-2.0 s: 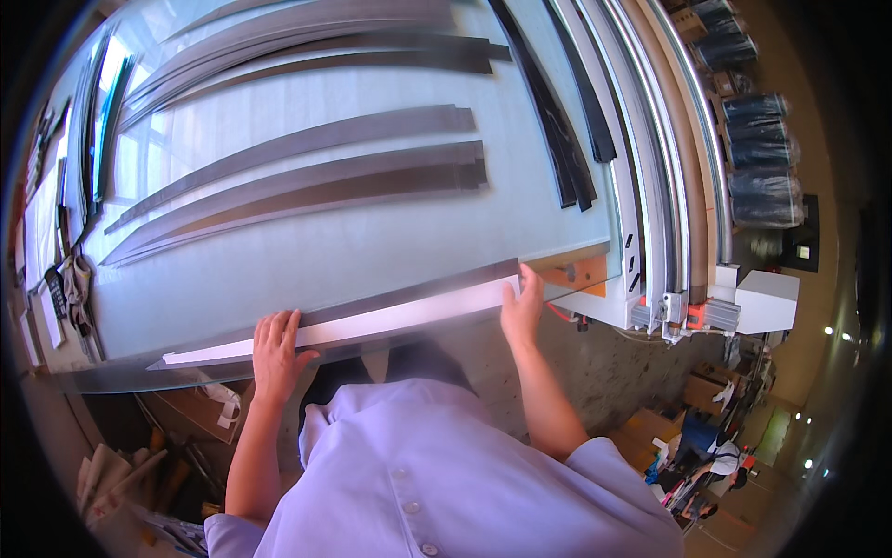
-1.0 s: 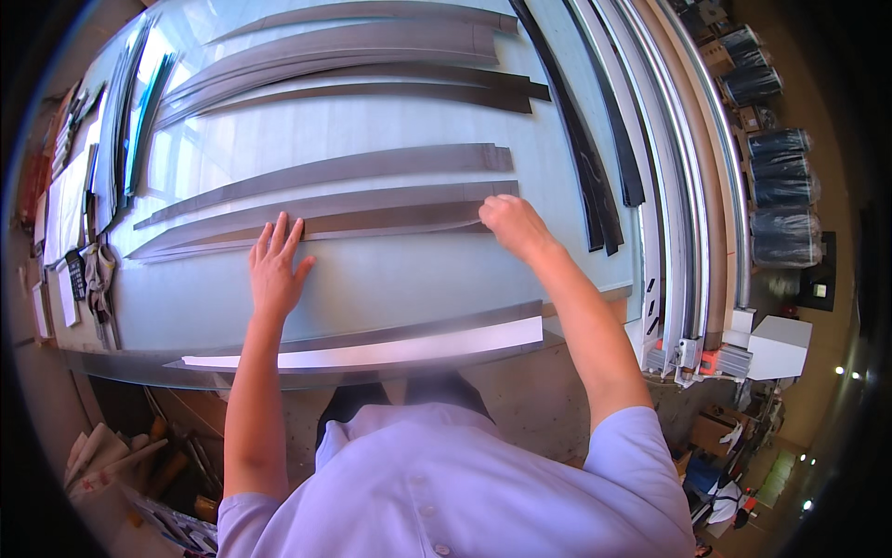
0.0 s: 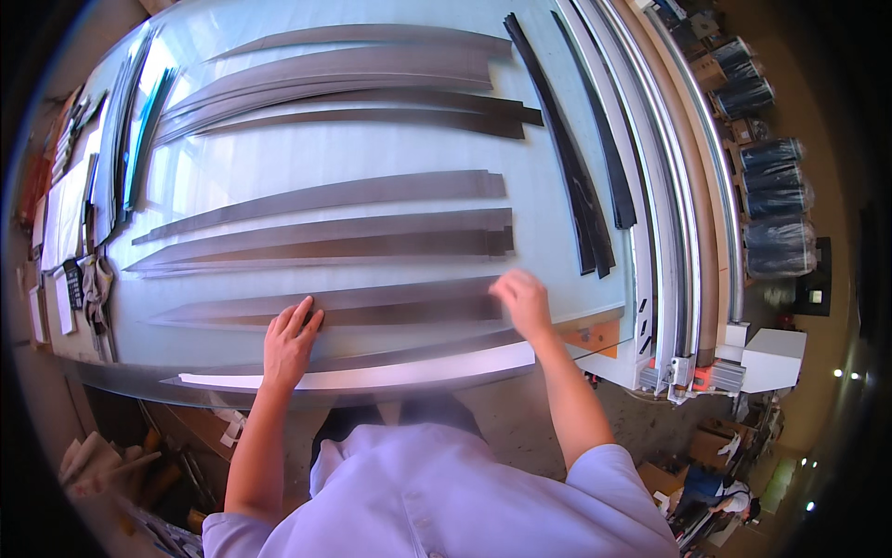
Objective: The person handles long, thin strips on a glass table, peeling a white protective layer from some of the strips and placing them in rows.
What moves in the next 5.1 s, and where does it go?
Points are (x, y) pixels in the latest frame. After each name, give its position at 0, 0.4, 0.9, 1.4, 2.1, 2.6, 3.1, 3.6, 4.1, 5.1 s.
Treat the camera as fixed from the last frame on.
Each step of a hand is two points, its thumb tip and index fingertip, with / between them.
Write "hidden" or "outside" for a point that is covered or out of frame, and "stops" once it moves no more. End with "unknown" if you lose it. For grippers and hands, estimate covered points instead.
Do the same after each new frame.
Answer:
narrow white-backed gray strip: (328, 195) (329, 194) (330, 191) (331, 273) (362, 294) (362, 297) (350, 315) (336, 309) (334, 310) (366, 308)
left hand: (312, 335)/(318, 313) (319, 333)/(321, 310) (317, 330)/(320, 304) (400, 364)/(401, 339) (452, 297)/(441, 298) (452, 298)/(438, 298) (338, 327)/(326, 325) (254, 310)/(244, 319) (256, 313)/(247, 319) (295, 314)/(286, 320)
right hand: (496, 288)/(498, 290) (482, 191)/(483, 178) (493, 173)/(492, 170) (456, 355)/(456, 352) (498, 298)/(495, 274) (496, 300)/(494, 273) (497, 301)/(495, 273) (504, 302)/(502, 272) (507, 302)/(503, 272) (499, 308)/(506, 294)

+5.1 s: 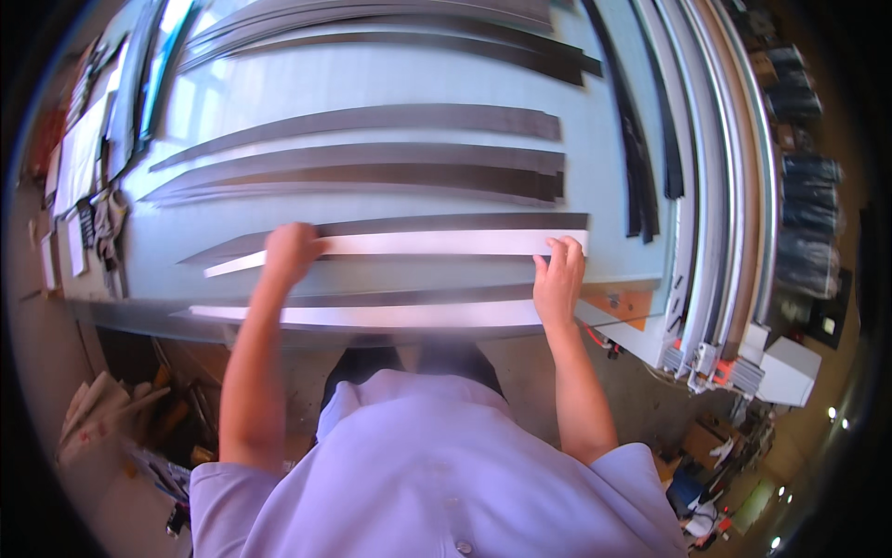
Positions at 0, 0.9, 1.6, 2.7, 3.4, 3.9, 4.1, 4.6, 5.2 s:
wide gray tapered strip: (397, 225) (397, 225) (397, 225) (404, 220) (401, 295) (402, 294) (394, 298) stops
narrow white-backed gray strip: (397, 243) (362, 242) (365, 241) (404, 239) (398, 315) stops
wide gray tapered strip: hidden hidden hidden (376, 161) (376, 161) (376, 161) (376, 161) (383, 161) (382, 232)
left hand: (319, 244)/(308, 250) (231, 249)/(220, 251) (263, 253)/(236, 235) (367, 265)/(359, 211) (341, 336)/(338, 294) (339, 335)/(339, 286) (340, 298)/(333, 248) (331, 203)/(332, 163) (330, 261)/(348, 232)
right hand: (538, 258)/(548, 243) (514, 252)/(529, 256) (493, 266)/(505, 233) (497, 257)/(489, 214) (467, 332)/(463, 292) (564, 296)/(576, 285) (548, 230)/(551, 219) (543, 188)/(535, 182) (549, 164)/(552, 163)

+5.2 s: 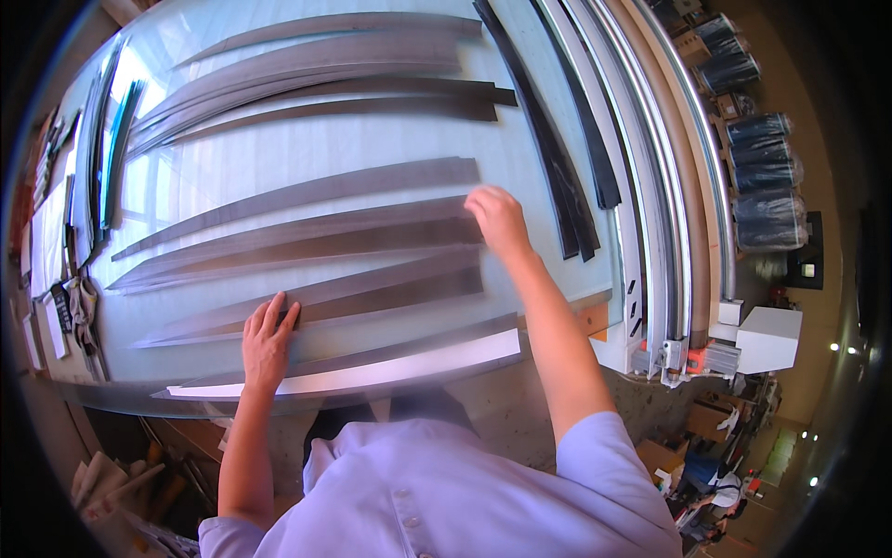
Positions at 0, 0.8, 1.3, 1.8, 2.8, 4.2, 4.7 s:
wide gray tapered strip: (328, 299) (334, 280) stops
narrow white-backed gray strip: (307, 191) (304, 190) (295, 188) (296, 188) (315, 188) (307, 311) (310, 314)
left hand: (284, 335)/(294, 306) (262, 227)/(255, 200) (265, 228)/(256, 198) (267, 228)/(256, 199) (327, 244)/(331, 231) (425, 284)/(410, 284) (425, 283)/(409, 286)
right hand: (469, 208)/(473, 207) (449, 179)/(453, 175) (455, 151)/(457, 154) (453, 154)/(457, 155) (342, 245)/(338, 237) (478, 277)/(475, 256) (477, 279)/(475, 255)

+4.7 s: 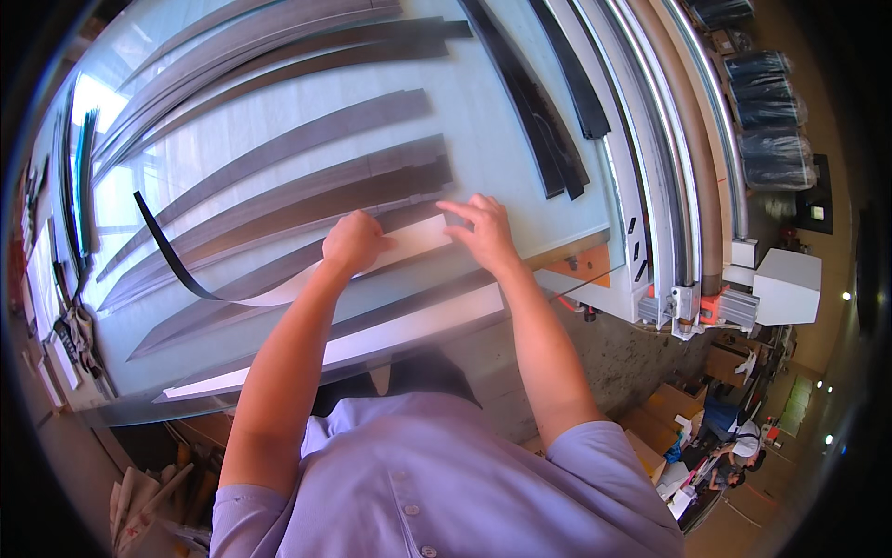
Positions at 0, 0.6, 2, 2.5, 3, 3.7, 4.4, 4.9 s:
narrow white-backed gray strip: (276, 294) (289, 284) (274, 288) (303, 283) (283, 288) (276, 290) (268, 289) (263, 290)
left hand: (390, 243)/(374, 248) (322, 277)/(307, 276) (257, 293)/(246, 298) (294, 283)/(282, 286) (184, 324)/(177, 331) (176, 321)/(171, 328) (158, 328)/(147, 336) (187, 320)/(160, 319)
right hand: (448, 232)/(440, 205) (448, 232)/(440, 205) (381, 295)/(379, 251) (400, 259)/(413, 250) (367, 277)/(393, 263) (377, 275)/(398, 261) (377, 268)/(397, 254) (391, 266)/(410, 252)

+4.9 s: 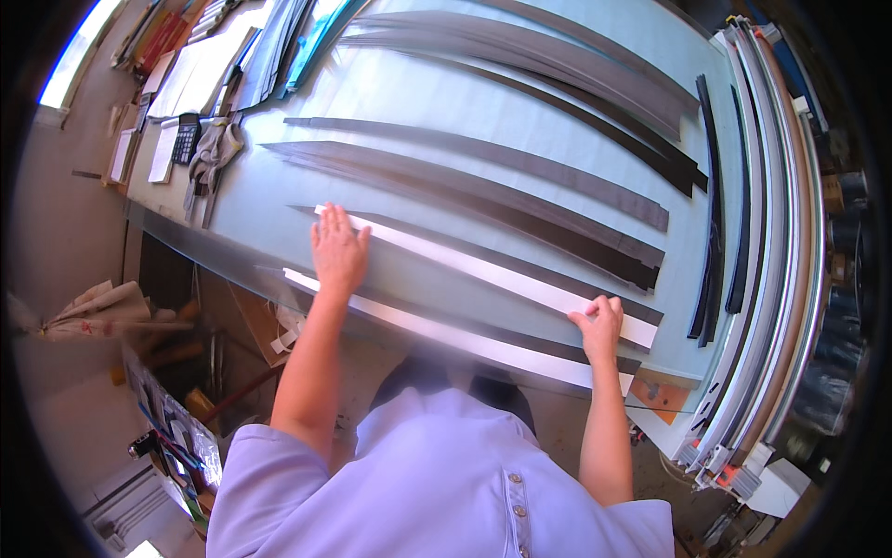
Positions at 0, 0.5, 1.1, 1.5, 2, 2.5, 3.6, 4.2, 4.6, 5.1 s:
wide gray tapered strip: (467, 248) (467, 248) (511, 252) (486, 325) (494, 329) stops
narrow white-backed gray strip: (467, 264) (488, 276) (499, 266) (462, 335) (464, 337) (454, 345) stops
wide gray tapered strip: hidden (498, 202) (498, 202) (498, 202) (498, 202) (498, 202) (510, 202) (479, 272) (478, 272) (486, 272)
left hand: (366, 230)/(335, 207) (342, 225)/(310, 199) (474, 281)/(489, 237) (440, 346)/(457, 308) (427, 348)/(447, 305) (464, 287)/(474, 242) (479, 220)/(486, 187) (465, 292)/(486, 267) (471, 296)/(488, 269) (475, 295)/(494, 267)
right hand: (571, 317)/(593, 316) (637, 342)/(650, 345) (578, 318)/(578, 289) (542, 378)/(549, 352) (621, 389)/(637, 371) (626, 299)/(635, 290) (646, 250)/(658, 254) (650, 277)/(650, 278) (643, 222)/(647, 214) (646, 224)/(647, 225)

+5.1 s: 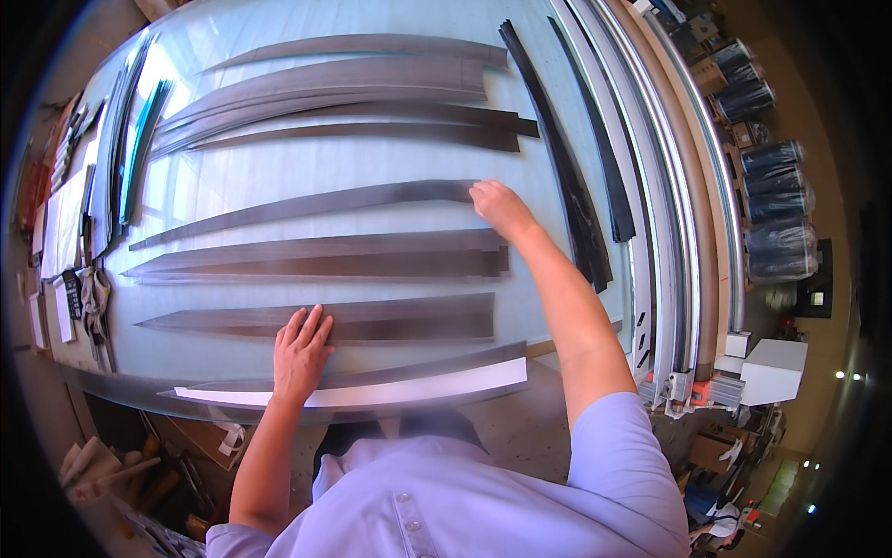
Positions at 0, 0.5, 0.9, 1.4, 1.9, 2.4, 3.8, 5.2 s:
narrow white-backed gray strip: (321, 202) (328, 203) (319, 214) (301, 325) (327, 337) (332, 335) (335, 322) (337, 326)
left hand: (327, 350)/(328, 318) (333, 348)/(333, 314) (355, 317)/(318, 273) (410, 351)/(399, 349) (446, 314)/(434, 314) (444, 318)/(435, 314) (309, 320)/(294, 324) (218, 332)/(207, 333)
right hand: (479, 202)/(480, 202) (487, 183)/(487, 184) (439, 292)/(439, 292) (494, 333)/(489, 315) (495, 318)/(493, 293) (493, 320)/(492, 293) (480, 314)/(479, 294) (437, 333)/(458, 331)

